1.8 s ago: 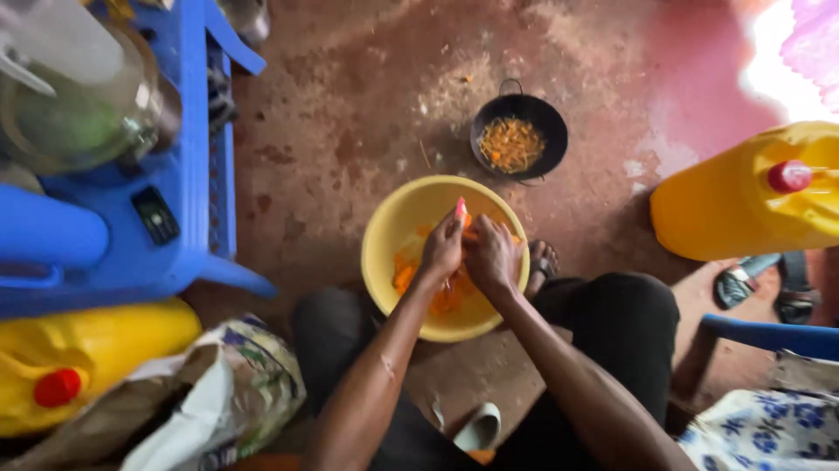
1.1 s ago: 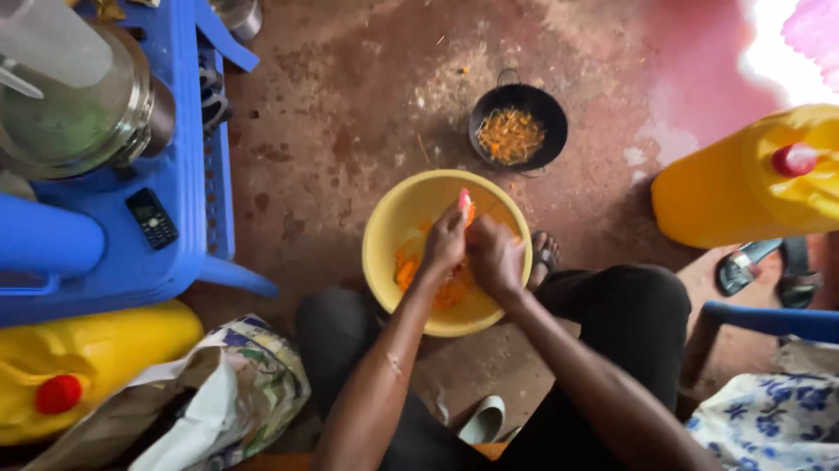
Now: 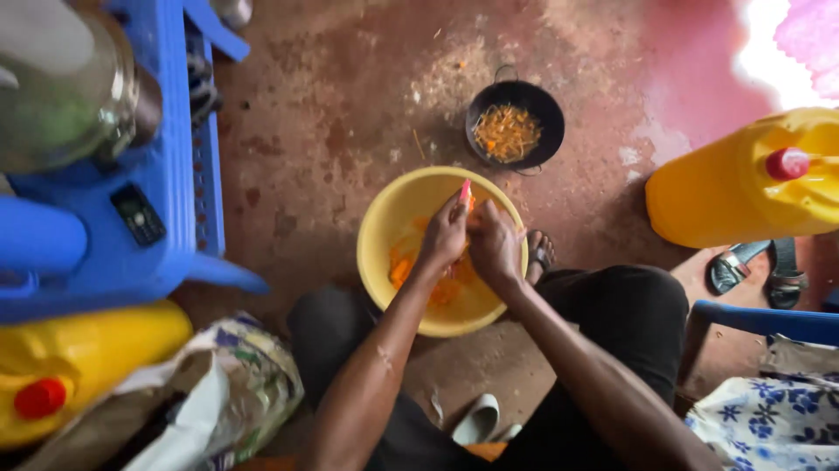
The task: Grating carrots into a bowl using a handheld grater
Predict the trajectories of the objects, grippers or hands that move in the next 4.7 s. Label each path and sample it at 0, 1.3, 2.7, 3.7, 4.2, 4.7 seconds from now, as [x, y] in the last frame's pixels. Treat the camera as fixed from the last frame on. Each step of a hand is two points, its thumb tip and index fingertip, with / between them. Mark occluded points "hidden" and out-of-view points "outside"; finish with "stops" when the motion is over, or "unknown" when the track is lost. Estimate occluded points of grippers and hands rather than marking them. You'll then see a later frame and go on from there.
right hand: [474, 223]/[478, 221] [472, 226]/[475, 221] [471, 230]/[476, 225] [465, 248]/[472, 241] [471, 219]/[473, 205] [473, 218]/[477, 209]

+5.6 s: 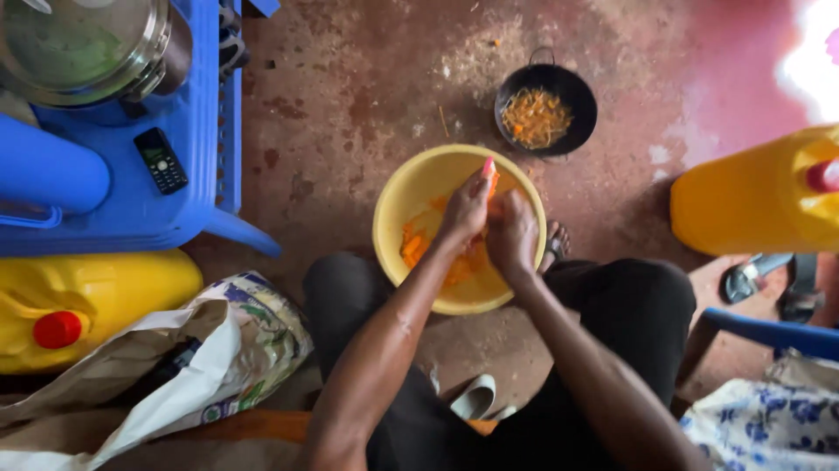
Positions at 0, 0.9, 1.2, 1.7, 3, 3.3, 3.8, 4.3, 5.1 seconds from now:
pink handheld grater: [486, 200] [481, 204] [489, 208] [489, 201] [475, 197] [474, 195] [495, 186] [499, 184] [488, 193]
left hand: [489, 174]/[490, 164] [490, 181]/[493, 173] [492, 183]/[491, 175] [492, 182]/[494, 173] [471, 161]/[478, 167] [471, 157]/[477, 163] [499, 170]/[494, 159] [503, 171]/[496, 159] [489, 165]/[488, 158]
right hand: [494, 212]/[496, 210] [486, 219]/[494, 212] [495, 213]/[499, 212] [494, 204]/[498, 206] [489, 206]/[491, 187] [486, 207]/[487, 194] [506, 194]/[507, 190] [506, 196]/[506, 193] [492, 217]/[492, 218]

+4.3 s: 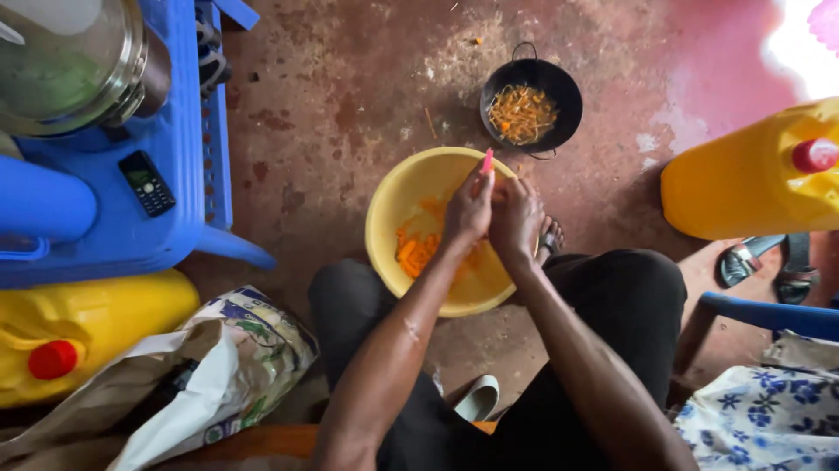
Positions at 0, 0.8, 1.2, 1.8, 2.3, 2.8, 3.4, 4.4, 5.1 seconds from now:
pink handheld grater: [488, 183] [478, 193] [483, 197] [483, 193] [478, 199] [478, 194] [479, 190] [485, 202] [452, 193]
peeled carrot: hidden hidden [503, 199] [494, 199] hidden hidden hidden [498, 178] [514, 173]
left hand: [491, 170]/[485, 159] [478, 165]/[476, 158] [483, 168]/[490, 163] [488, 183]/[486, 169] [481, 172]/[485, 166] [480, 165]/[482, 158] [481, 166]/[480, 157] [490, 173]/[497, 167] [468, 177]/[453, 191]
right hand: [496, 195]/[496, 192] [483, 217]/[483, 218] [493, 199]/[502, 183] [496, 202]/[494, 197] [492, 204]/[484, 206] [486, 206]/[480, 206] [485, 195]/[487, 193] [495, 194]/[497, 192] [512, 175]/[516, 158]

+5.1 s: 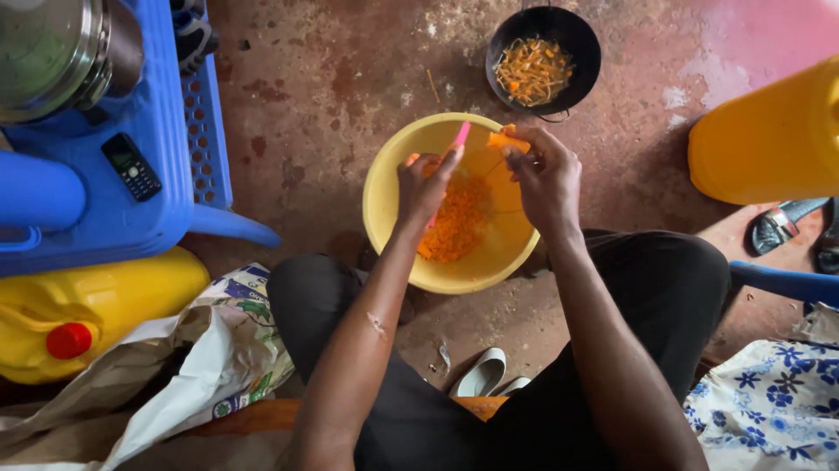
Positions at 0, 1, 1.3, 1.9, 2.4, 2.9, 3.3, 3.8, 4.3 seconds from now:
pink handheld grater: [446, 167] [448, 170] [455, 178] [470, 176] [471, 175] [469, 179] [481, 183] [472, 179] [477, 184]
peeled carrot: [509, 143] [459, 180] [469, 178] [488, 171] [482, 175] [475, 187] [490, 175] [479, 173] [486, 178]
left hand: [460, 150]/[447, 165] [445, 155]/[454, 147] [450, 146]/[458, 140] [466, 146]/[474, 137] [469, 133]/[478, 133] [462, 152]/[470, 144] [480, 153]/[486, 144] [469, 144]/[473, 131] [473, 153]/[482, 144]
right hand: [506, 146]/[510, 126] [460, 174]/[459, 175] [471, 181]/[469, 173] [489, 165]/[490, 162] [484, 176]/[483, 172] [479, 188]/[471, 192] [490, 174]/[491, 170] [478, 170]/[481, 172] [488, 181]/[496, 170]

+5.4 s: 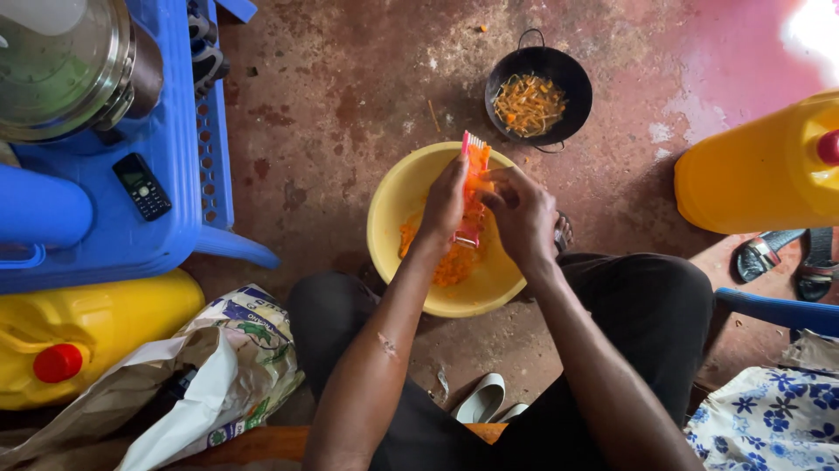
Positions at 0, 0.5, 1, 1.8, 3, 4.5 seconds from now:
peeled carrot: [484, 186] [471, 207] [473, 205] hidden hidden hidden
left hand: [465, 155]/[472, 145] [453, 159]/[457, 149] [461, 188]/[463, 165] [458, 166]/[462, 156] [471, 184]/[473, 164] [469, 165]/[473, 159]
right hand: [484, 196]/[487, 177] [471, 208]/[473, 200] [480, 201]/[479, 207] [464, 213]/[469, 220] [478, 217]/[477, 221] [478, 215]/[480, 217]

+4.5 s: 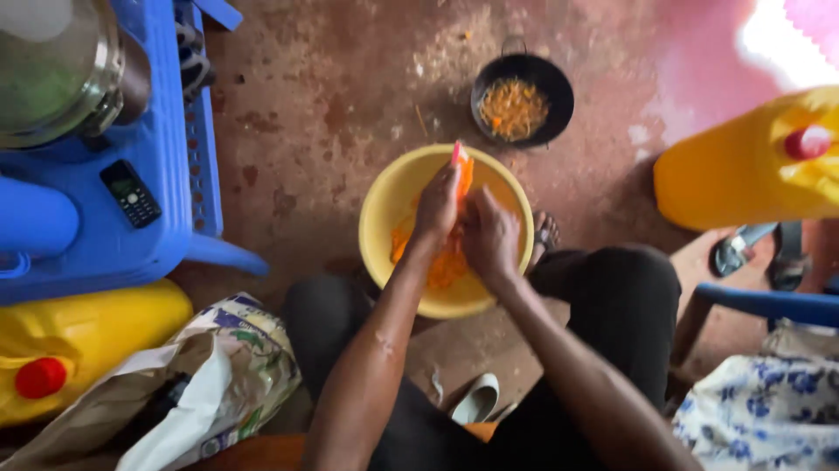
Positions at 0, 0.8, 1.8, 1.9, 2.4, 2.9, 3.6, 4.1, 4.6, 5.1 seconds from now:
left hand: [458, 164]/[461, 158] [462, 163]/[465, 158] [469, 170]/[475, 163] [469, 165]/[476, 160] [470, 171]/[479, 164] [468, 169]/[474, 161] [460, 168]/[465, 160] [462, 169]/[468, 161] [469, 169]/[475, 163] [467, 167]/[474, 163]
right hand: [467, 213]/[469, 215] [469, 207]/[470, 212] [476, 199]/[473, 200] [483, 200]/[475, 206] [486, 194]/[474, 197] [479, 190]/[488, 174] [469, 206]/[468, 206] [477, 201]/[471, 206] [482, 202]/[473, 207] [480, 209]/[472, 212]

